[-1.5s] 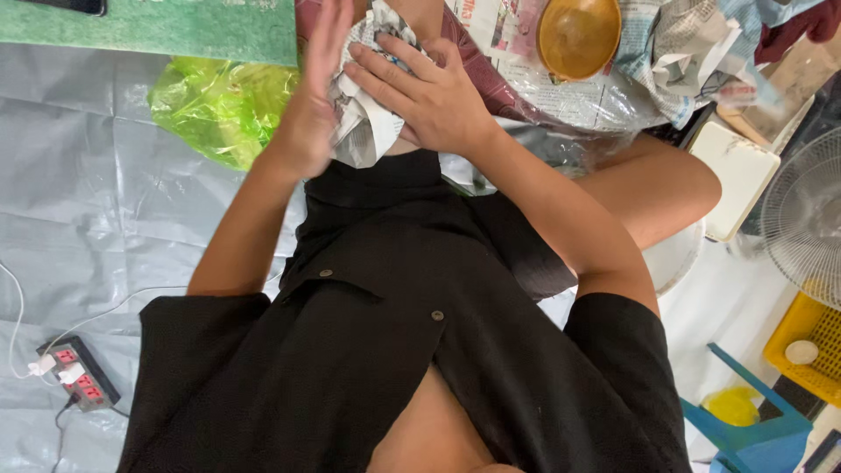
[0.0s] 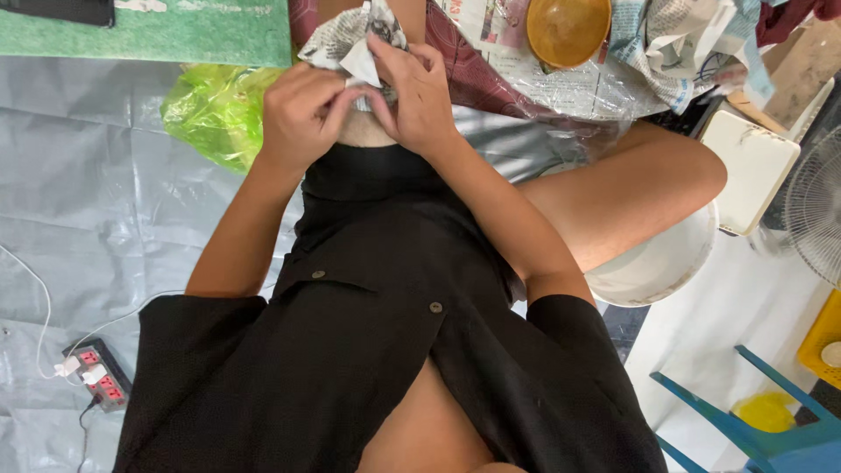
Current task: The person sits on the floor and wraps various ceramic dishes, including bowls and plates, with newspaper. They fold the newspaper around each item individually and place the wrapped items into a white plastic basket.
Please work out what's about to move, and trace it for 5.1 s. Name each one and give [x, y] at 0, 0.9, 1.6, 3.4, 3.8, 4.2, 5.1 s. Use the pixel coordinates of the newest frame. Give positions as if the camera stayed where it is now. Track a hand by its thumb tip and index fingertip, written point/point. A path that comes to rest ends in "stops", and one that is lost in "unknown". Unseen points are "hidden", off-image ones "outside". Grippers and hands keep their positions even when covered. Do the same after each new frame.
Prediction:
crumpled newspaper bundle: [355, 50] [367, 67] [369, 79] [694, 60] [685, 58] stops
left hand: [359, 93]/[349, 90] [355, 98]/[307, 48] [357, 88]/[351, 44] unknown
right hand: [365, 93]/[369, 53] [365, 112]/[371, 91] [369, 107]/[366, 45] [671, 73]/[692, 54] [664, 74]/[686, 53] [678, 92]/[710, 40] [297, 197]/[265, 130]

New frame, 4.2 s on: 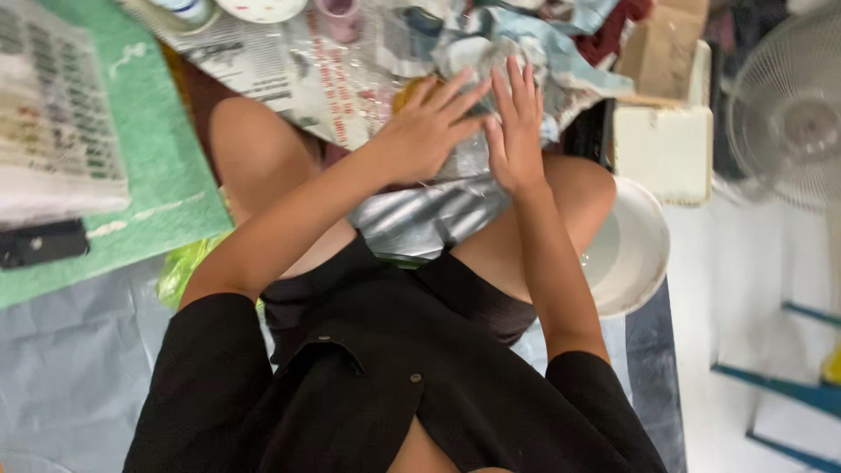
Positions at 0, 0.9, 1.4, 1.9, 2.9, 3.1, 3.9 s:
newspaper sheet with blue print: hidden outside outside outside [316, 157] [345, 177] [286, 203]
left hand: [443, 139]/[482, 119] outside unknown
right hand: [488, 115]/[496, 71] [201, 304]/[158, 263] [197, 279]/[155, 248] [184, 258]/[161, 235] [419, 140]/[401, 128] [420, 148]/[405, 130] [369, 172]/[389, 139]

